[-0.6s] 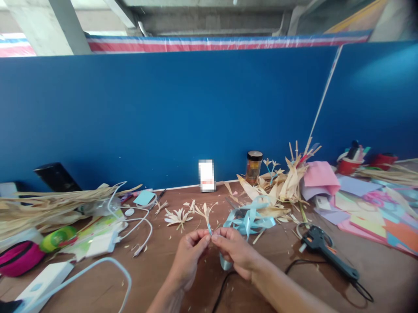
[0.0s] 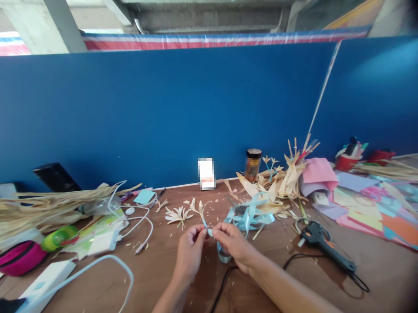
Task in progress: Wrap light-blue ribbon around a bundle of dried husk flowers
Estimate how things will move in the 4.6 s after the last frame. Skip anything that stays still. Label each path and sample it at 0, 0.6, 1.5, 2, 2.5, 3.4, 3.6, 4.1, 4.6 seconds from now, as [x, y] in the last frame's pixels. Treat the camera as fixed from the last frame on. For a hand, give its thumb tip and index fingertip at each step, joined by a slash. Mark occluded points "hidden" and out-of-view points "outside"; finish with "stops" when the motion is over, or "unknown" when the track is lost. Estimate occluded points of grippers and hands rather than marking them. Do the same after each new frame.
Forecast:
light-blue ribbon: [248, 217] [248, 220] [264, 218] [265, 216] [264, 216] [257, 217] stops
husk flower with blue-wrapped stem: [201, 213] [192, 211] [193, 206] [192, 208] [191, 212] [181, 220] [181, 218] [188, 213] [196, 212]
pale dried husk flower: [187, 211] hidden hidden hidden hidden [179, 211] [178, 206] [209, 213] [208, 216]
left hand: [208, 229]/[210, 228] [199, 226]/[198, 226] [200, 222]/[200, 222] [201, 226]/[199, 223] [197, 229]/[200, 228] [194, 232]/[195, 232] [194, 229]/[195, 229] [198, 226]/[200, 227] [206, 229]/[207, 228]
right hand: [213, 229]/[215, 237] [255, 219]/[249, 216] [267, 198]/[259, 186] unknown

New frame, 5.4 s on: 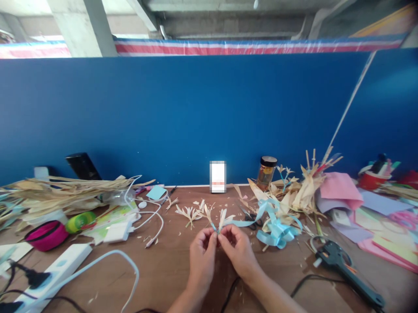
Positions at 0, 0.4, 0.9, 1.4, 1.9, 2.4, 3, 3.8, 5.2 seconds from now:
left hand: [217, 234]/[218, 230] [217, 234]/[220, 230] [220, 235]/[222, 229] [218, 235]/[219, 231] [218, 235]/[220, 231] [220, 236]/[222, 231] [222, 236]/[224, 232] [223, 238]/[224, 236] [222, 235]/[222, 238]

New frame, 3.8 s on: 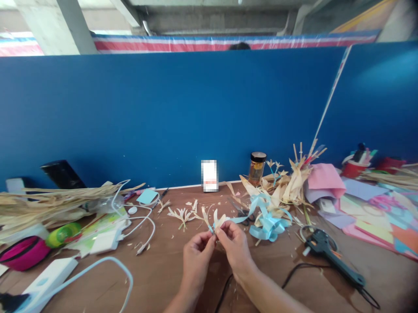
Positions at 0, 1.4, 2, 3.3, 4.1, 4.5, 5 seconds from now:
right hand: [217, 228]/[219, 231] [216, 229]/[216, 234] [215, 234]/[216, 238] [216, 241]/[209, 238] [220, 222]/[218, 227] [219, 227]/[219, 232] [219, 225]/[221, 231]

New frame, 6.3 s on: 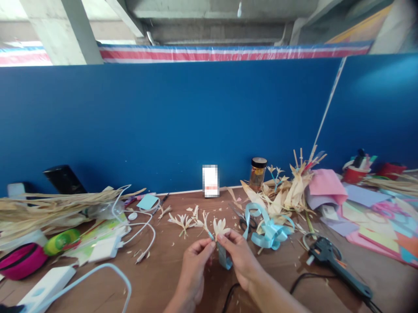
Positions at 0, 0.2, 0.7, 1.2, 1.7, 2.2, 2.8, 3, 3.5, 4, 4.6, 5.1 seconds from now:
right hand: [219, 235]/[221, 241] [219, 234]/[220, 240] [219, 235]/[220, 241] [216, 239]/[213, 243] [217, 238]/[217, 244] [216, 239]/[218, 246] [217, 242]/[214, 243] [217, 242]/[215, 245] [215, 242]/[217, 247] [214, 241]/[215, 241] [214, 241]/[215, 244] [213, 246]/[220, 249]

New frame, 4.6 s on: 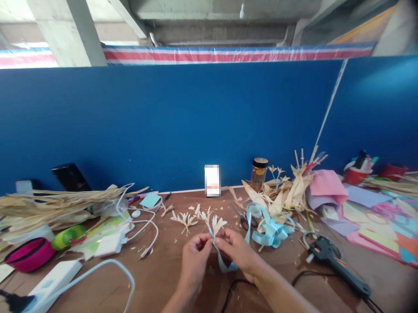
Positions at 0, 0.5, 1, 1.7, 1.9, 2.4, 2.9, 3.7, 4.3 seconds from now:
husk flower with blue-wrapped stem: [206, 218] [207, 218] [206, 219] [190, 216] [191, 217] [199, 216] [203, 218] stops
pale dried husk flower: [217, 225] [219, 226] [217, 226] [201, 218] [202, 218] [213, 221] [220, 222] stops
left hand: [215, 238]/[215, 238] [216, 239]/[216, 238] [215, 239]/[214, 238] [202, 231]/[200, 229] [202, 231]/[200, 229] [209, 234]/[210, 235] [214, 238]/[212, 241] stops
right hand: [216, 238]/[217, 241] [215, 242]/[222, 245] [227, 242]/[228, 240] outside/[236, 305] [238, 276]/[232, 277] [210, 231]/[208, 232] [215, 229]/[214, 231] [217, 228]/[218, 229] [217, 229]/[219, 230]

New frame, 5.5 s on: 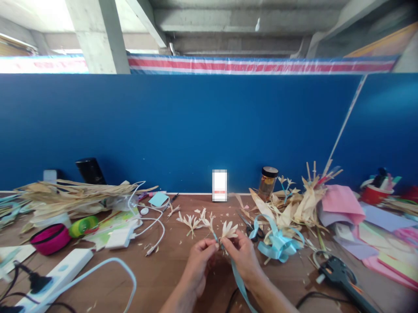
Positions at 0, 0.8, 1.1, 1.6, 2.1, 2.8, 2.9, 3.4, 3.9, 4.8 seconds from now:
left hand: [220, 243]/[216, 247] [219, 242]/[219, 243] [219, 242]/[219, 243] [220, 243]/[221, 243] [220, 244]/[221, 244] [220, 244]/[222, 240] [219, 243]/[221, 240] [221, 242]/[220, 244] [224, 245]/[225, 245] [223, 245]/[225, 247]
right hand: [223, 238]/[223, 238] [222, 239]/[220, 240] [222, 240]/[219, 241] [223, 240]/[222, 244] [222, 244]/[220, 248] [221, 246]/[219, 250] [221, 244]/[219, 249] [223, 240]/[222, 239] [223, 239]/[222, 242] [222, 240]/[223, 244]

